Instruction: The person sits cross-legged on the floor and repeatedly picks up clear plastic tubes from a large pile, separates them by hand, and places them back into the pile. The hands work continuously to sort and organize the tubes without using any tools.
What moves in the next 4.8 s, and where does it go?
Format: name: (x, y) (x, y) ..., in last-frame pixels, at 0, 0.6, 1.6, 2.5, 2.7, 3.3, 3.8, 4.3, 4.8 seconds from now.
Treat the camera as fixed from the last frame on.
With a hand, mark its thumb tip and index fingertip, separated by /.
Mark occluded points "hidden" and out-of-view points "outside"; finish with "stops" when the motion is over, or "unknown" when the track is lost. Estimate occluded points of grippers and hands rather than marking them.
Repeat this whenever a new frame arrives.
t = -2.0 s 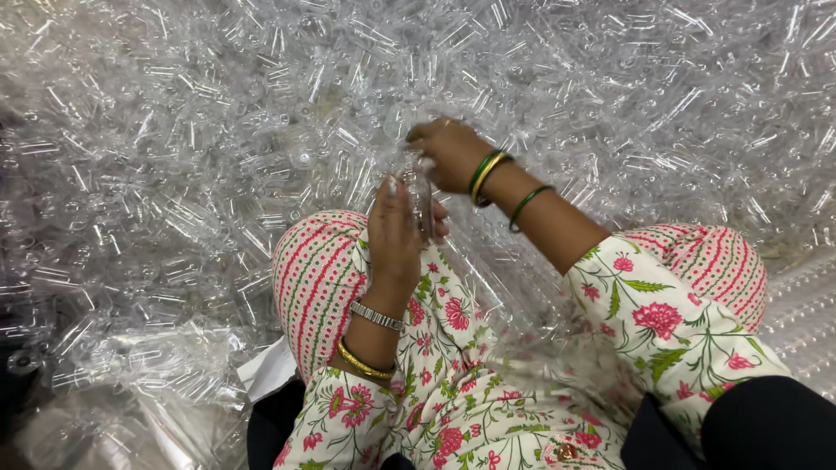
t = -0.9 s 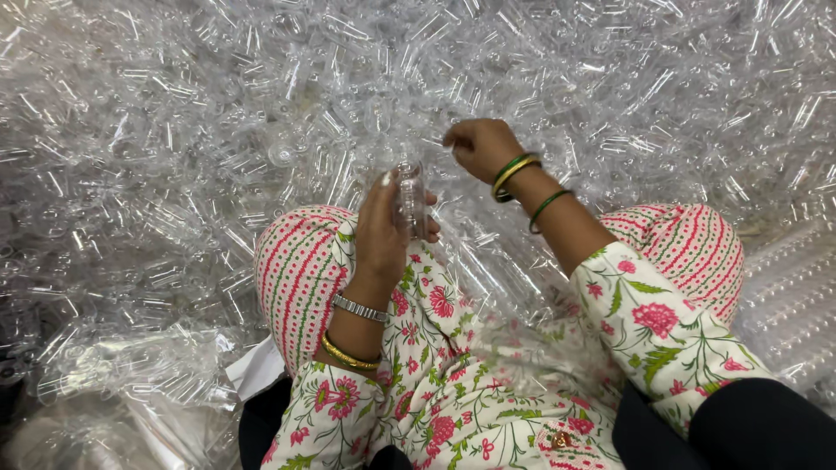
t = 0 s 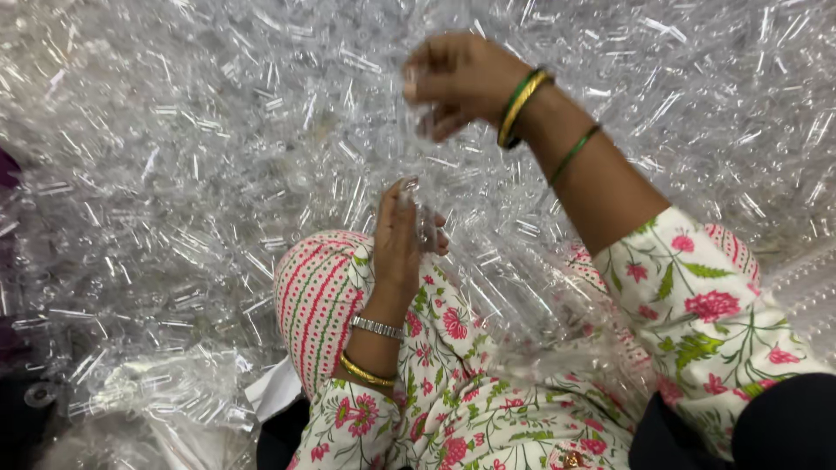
stack of clear plastic tubes: (423, 215) (427, 221) (432, 209) (463, 231) (468, 228) (475, 217) (469, 207) (476, 208) (485, 205)
left hand: (403, 197)/(412, 180) (411, 200)/(405, 165) (405, 206)/(431, 188) (447, 221)/(458, 192) (448, 225)/(461, 198) (445, 228)/(462, 205) (442, 224)/(450, 191) (447, 223)/(460, 197) (449, 230)/(461, 203)
right hand: (410, 86)/(409, 74) (439, 121)/(416, 106) (448, 188)/(443, 156) (527, 172)/(521, 123) (534, 174)/(525, 106) (565, 121)/(544, 104) (499, 174)/(488, 159) (561, 141)/(554, 95) (525, 221)/(516, 184)

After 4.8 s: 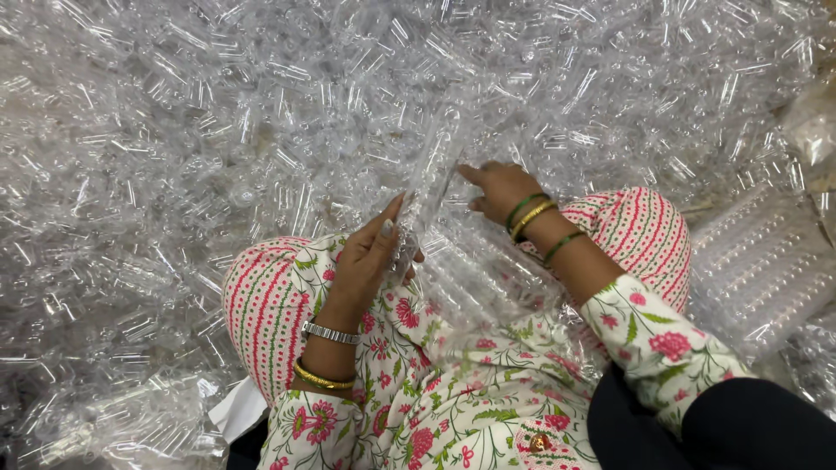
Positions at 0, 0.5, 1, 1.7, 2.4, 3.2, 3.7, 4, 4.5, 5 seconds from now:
stack of clear plastic tubes: (425, 193) (428, 195) (427, 193) (426, 206) (399, 211) (396, 224) (385, 227) (390, 216) (411, 205) (426, 185)
clear plastic tube: hidden (516, 98) (476, 90) (486, 95) (437, 189) outside (477, 133) (438, 194) (477, 94) (443, 127)
left hand: (391, 221)/(404, 194) (391, 223)/(406, 199) (391, 225)/(409, 201) (395, 229)/(411, 205) (383, 234)/(398, 192) (377, 234)/(404, 202) (362, 231)/(399, 205) (364, 232)/(396, 196) (388, 231)/(405, 193) (409, 241)/(403, 200)
right hand: (475, 207)/(463, 173) (542, 85)/(512, 80) (474, 100)/(459, 79) (513, 76)/(489, 67) (427, 214)/(417, 199) outside outside (446, 228)/(434, 170) (486, 96)/(487, 65) (469, 113)/(442, 120)

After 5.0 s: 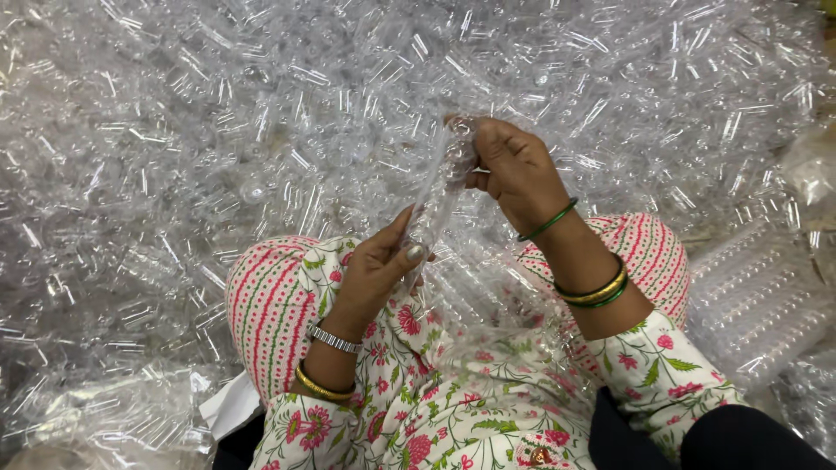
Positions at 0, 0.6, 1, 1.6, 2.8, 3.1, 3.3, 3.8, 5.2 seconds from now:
stack of clear plastic tubes: (438, 196) (440, 191) (440, 185) (459, 183) (384, 154) (406, 143) (412, 141) (422, 137) (464, 174)
left hand: (416, 250)/(412, 209) (427, 249)/(407, 199) (425, 247)/(403, 200) (430, 247)/(410, 203) (414, 258)/(399, 201) (450, 242)/(440, 212) (445, 239)/(431, 218) (442, 247)/(424, 227) (439, 259)/(416, 227)
right hand: (487, 129)/(459, 133) (497, 153)/(461, 127) (477, 184)/(471, 174) (499, 176)/(507, 140) (469, 244)/(457, 214) (451, 254)/(442, 223) (467, 253)/(453, 225) (467, 251)/(446, 218) (539, 182)/(542, 135)

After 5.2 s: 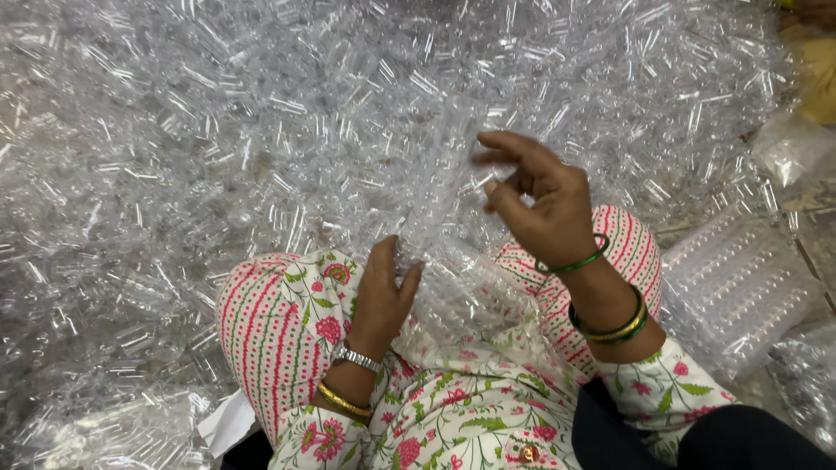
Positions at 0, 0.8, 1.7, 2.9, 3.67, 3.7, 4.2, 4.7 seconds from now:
stack of clear plastic tubes: (435, 183) (414, 210) (602, 352) hidden hidden hidden hidden hidden
clear plastic bag of tubes: (473, 300) (473, 300) (473, 300) (451, 304) (461, 287) (467, 278) (478, 235) (464, 226)
left hand: (418, 265)/(394, 236) (429, 257)/(396, 221) (436, 347)/(415, 314) (530, 388)/(546, 337) (411, 337)/(376, 319) (419, 323)/(369, 304) (366, 215)/(284, 225) (364, 160)/(353, 167)
right hand: (491, 181)/(488, 138) (504, 192)/(520, 157) (640, 347)/(621, 309) (518, 362)/(479, 329) (558, 264)/(549, 265) (561, 244)/(550, 252) (659, 157)/(670, 146) (561, 178)/(573, 181)

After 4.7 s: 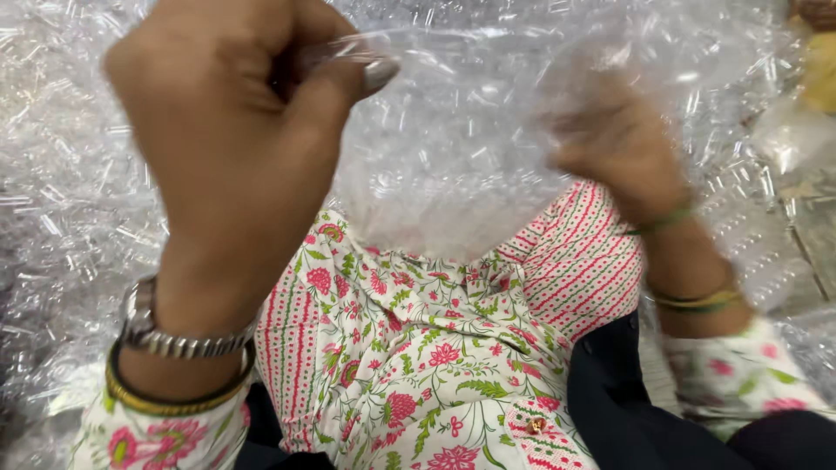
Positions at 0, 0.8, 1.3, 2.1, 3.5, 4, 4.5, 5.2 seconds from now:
clear plastic bag of tubes: (457, 163) (496, 165) (477, 316) (450, 233) (734, 277) (728, 261) (721, 238) (721, 238)
left hand: (349, 67)/(336, 69) (389, 166)/(385, 178) (381, 304)/(367, 345) (361, 236)/(388, 263) outside unknown
right hand: (563, 128)/(575, 131) (617, 123)/(610, 155) (562, 285)/(556, 302) (471, 250)/(474, 208) (785, 315)/(789, 315) unknown

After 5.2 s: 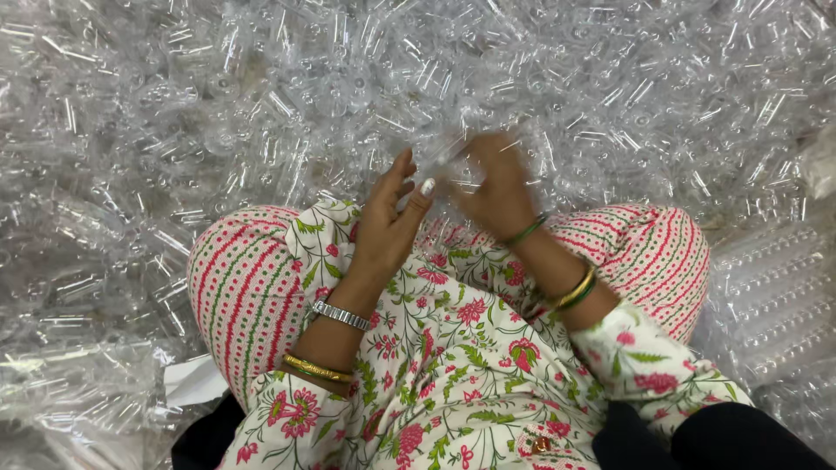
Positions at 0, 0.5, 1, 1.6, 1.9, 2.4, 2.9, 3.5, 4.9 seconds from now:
stack of clear plastic tubes: (441, 170) (407, 192) (413, 193) (401, 186) (407, 191) (406, 189) (406, 182) (393, 171) (431, 201)
left hand: (419, 187)/(412, 155) (406, 176)/(411, 168) (448, 187)/(388, 129) (399, 162)/(390, 137) (388, 152)/(399, 143) (373, 157)/(387, 131) (383, 155)/(400, 147) (356, 148)/(391, 136) (411, 181)/(432, 178)
right hand: (448, 178)/(458, 150) (467, 144)/(442, 130) (454, 125)/(451, 126) (425, 60)/(447, 27) (431, 94)/(445, 24) (411, 124)/(398, 116) (420, 84)/(423, 66) (416, 143)/(416, 109) (473, 168)/(483, 157)

